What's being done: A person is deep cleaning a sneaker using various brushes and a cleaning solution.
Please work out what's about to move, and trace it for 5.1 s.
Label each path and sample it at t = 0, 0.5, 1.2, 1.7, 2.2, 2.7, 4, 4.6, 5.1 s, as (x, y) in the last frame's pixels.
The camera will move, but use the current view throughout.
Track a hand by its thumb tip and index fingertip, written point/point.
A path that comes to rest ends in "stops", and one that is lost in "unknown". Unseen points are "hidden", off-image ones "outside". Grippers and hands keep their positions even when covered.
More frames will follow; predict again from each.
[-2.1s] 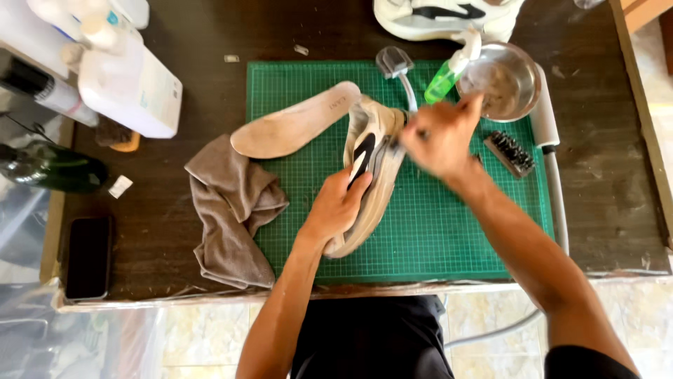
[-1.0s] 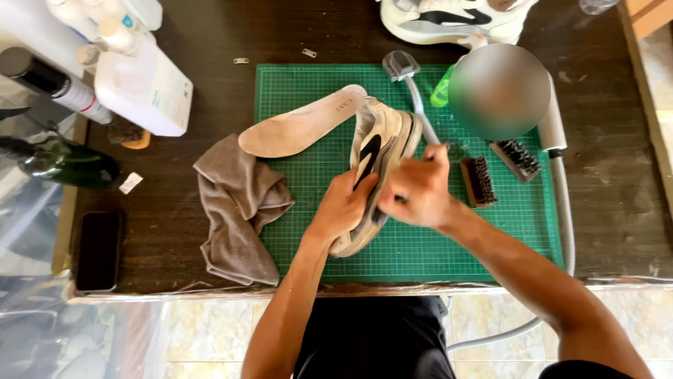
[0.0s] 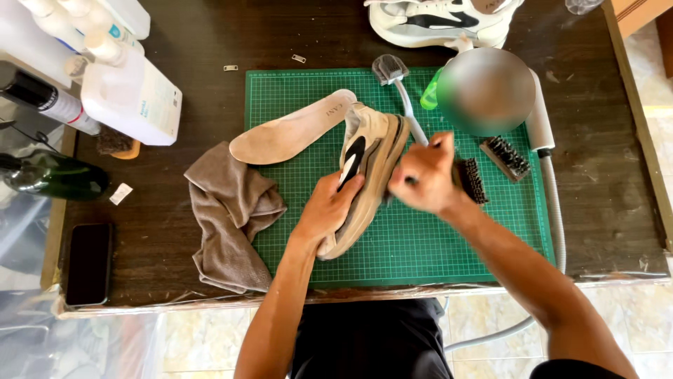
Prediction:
slim long-handled scrub brush with dark head: (412, 179) (413, 177) (411, 188) (409, 196) (400, 203) (415, 205) (407, 214) (419, 173) (413, 169)
right hand: (401, 160)/(413, 176) (399, 166)/(410, 181) (396, 176)/(403, 192) (393, 184)/(401, 198) (384, 192)/(398, 206) (390, 200)/(404, 218) (378, 210)/(402, 223) (402, 161)/(411, 175) (398, 158)/(408, 173)

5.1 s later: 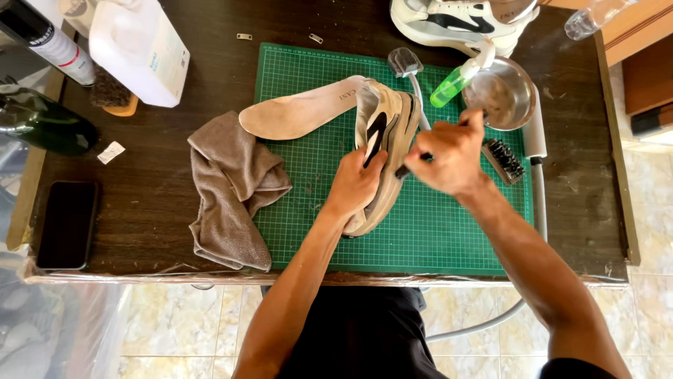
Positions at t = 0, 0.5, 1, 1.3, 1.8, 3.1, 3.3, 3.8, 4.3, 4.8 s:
white and black sneaker: (383, 155) (384, 152) (386, 154) (385, 153) (385, 156) (392, 153) (391, 151) (395, 149) (373, 148) (346, 171)
slim long-handled scrub brush with dark head: (431, 155) (419, 176) (415, 187) (427, 160) (422, 149) (447, 215) (442, 218) (443, 223) (521, 153) (522, 100)
left hand: (387, 151)/(380, 174) (387, 148)/(384, 170) (387, 152)/(384, 173) (391, 149)/(385, 172) (390, 153)/(384, 176) (396, 145)/(397, 166) (393, 144)/(394, 163) (401, 149)/(402, 166) (378, 143)/(383, 162) (384, 171)/(358, 142)
right hand: (418, 143)/(426, 158) (394, 166)/(412, 179) (400, 175)/(413, 193) (412, 146)/(424, 162) (405, 139)/(419, 151) (432, 203)/(434, 224) (426, 205)/(427, 226) (429, 211)/(428, 230) (518, 138)/(513, 157) (510, 103)/(519, 103)

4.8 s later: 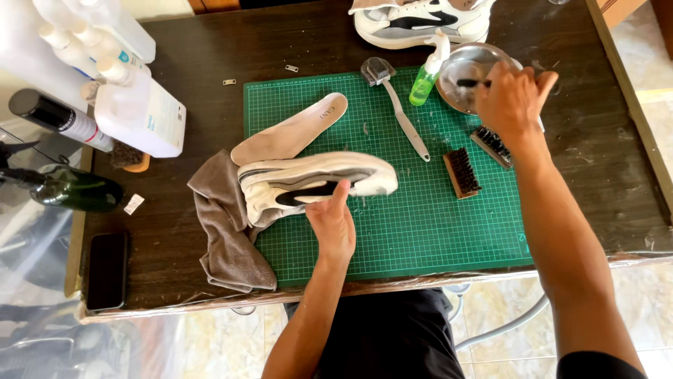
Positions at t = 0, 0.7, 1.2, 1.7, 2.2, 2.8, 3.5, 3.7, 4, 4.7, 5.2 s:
white and black sneaker: (313, 187) (336, 189) (382, 163) (367, 164) (355, 163) (352, 162) (356, 163) (357, 164) (357, 161) (342, 207) (342, 203)
slim long-handled scrub brush with dark head: (496, 82) (487, 112) (445, 130) (476, 107) (439, 113) (435, 100) (443, 80) (450, 70) (445, 77) (383, 135) (372, 154)
left hand: (348, 181)/(322, 158) (369, 205)/(374, 140) (393, 200)/(366, 127) (378, 176)/(369, 104) (370, 170)/(356, 106) (368, 165)/(350, 104) (372, 166)/(350, 106) (372, 166)/(347, 107) (371, 162)/(347, 99) (341, 201)/(323, 165) (349, 192)/(318, 166)
right hand: (484, 87)/(495, 85) (465, 112)/(474, 108) (450, 132)/(430, 133) (411, 106)/(445, 121) (414, 103)/(424, 139) (412, 95)/(415, 126) (410, 76)/(414, 110) (417, 62)/(413, 91) (403, 72)/(408, 105) (348, 114)/(372, 152) (346, 135)/(365, 165)

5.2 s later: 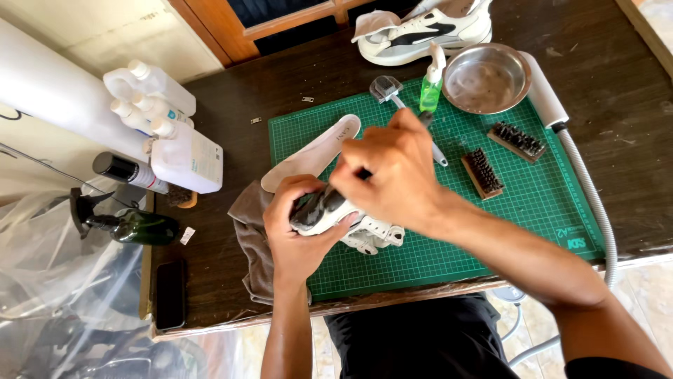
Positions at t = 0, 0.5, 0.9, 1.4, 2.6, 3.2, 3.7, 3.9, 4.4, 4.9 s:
white and black sneaker: (347, 218) (328, 220) (358, 208) (379, 207) (388, 220) (387, 219) (387, 217) (383, 218) (383, 216) (387, 214)
slim long-handled scrub brush with dark head: (366, 172) (401, 172) (530, 116) (507, 84) (427, 156) (427, 153) (433, 151) (422, 176) (438, 152) (446, 146)
left hand: (352, 207)/(321, 188) (307, 224)/(270, 207) (311, 224)/(294, 211) (372, 228)/(362, 195) (396, 237)/(375, 199) (391, 233)/(373, 201) (394, 230)/(375, 201) (395, 231)/(377, 202) (393, 231)/(375, 202) (395, 229)/(377, 195)
right hand: (341, 158)/(361, 182) (385, 172)/(394, 184) (511, 85)/(524, 115) (496, 85)/(495, 81) (416, 145)/(426, 149) (413, 149)/(421, 152) (418, 143)/(425, 148) (401, 173)/(412, 185) (425, 150)/(434, 154) (434, 141)/(440, 148)

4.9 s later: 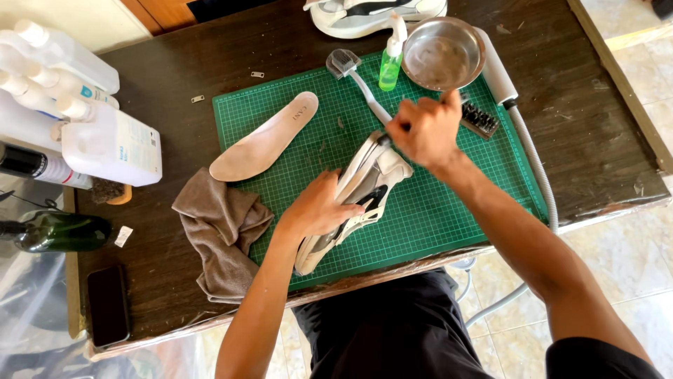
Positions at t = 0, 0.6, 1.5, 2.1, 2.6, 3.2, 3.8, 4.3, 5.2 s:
white and black sneaker: (354, 199) (354, 194) (359, 188) (353, 183) (346, 173) (355, 177) (355, 190) (351, 183) (315, 193)
slim long-handled scrub brush with dark head: (411, 125) (412, 119) (425, 99) (390, 91) (376, 73) (375, 69) (357, 107) (362, 71) (467, 44)
left hand: (364, 214)/(342, 179) (354, 216)/(348, 166) (387, 214)/(342, 110) (384, 177)/(337, 99) (375, 177)/(323, 102) (378, 196)/(330, 110) (373, 181)/(331, 123) (369, 181)/(325, 119) (329, 214)/(278, 150)
right hand: (399, 120)/(405, 127) (398, 116)/(409, 128) (375, 85)/(414, 122) (337, 101)/(369, 131) (345, 64)/(370, 96) (350, 67)/(371, 97) (310, 115)/(354, 143) (343, 68)/(358, 90) (449, 46)/(464, 43)

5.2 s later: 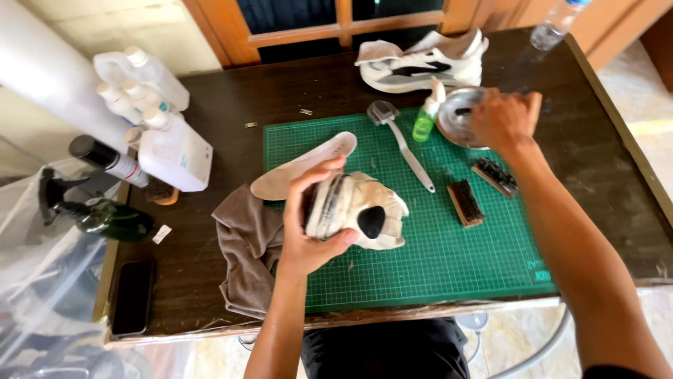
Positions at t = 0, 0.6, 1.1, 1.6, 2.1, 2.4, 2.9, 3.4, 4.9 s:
white and black sneaker: (353, 211) (408, 207) (417, 198) (411, 195) (422, 184) (414, 203) (399, 217) (372, 247) (374, 200)
slim long-handled scrub brush with dark head: (494, 109) (469, 165) (474, 126) (474, 141) (471, 122) (450, 138) (432, 145) (393, 191) (412, 168)
left hand: (362, 230)/(329, 171) (434, 225)/(409, 156) (435, 215)/(407, 152) (437, 200)/(408, 139) (444, 203)/(412, 137) (428, 221)/(405, 153) (413, 243)/(394, 172) (397, 257)/(349, 221) (380, 212)/(358, 181)
right hand: (478, 109)/(491, 108) (404, 166)/(448, 192) (444, 114)/(464, 144) (440, 145)/(457, 180) (448, 115)/(470, 140) (415, 129)/(450, 157) (400, 136)/(431, 162) (378, 179)/(393, 200) (390, 153)/(399, 177)

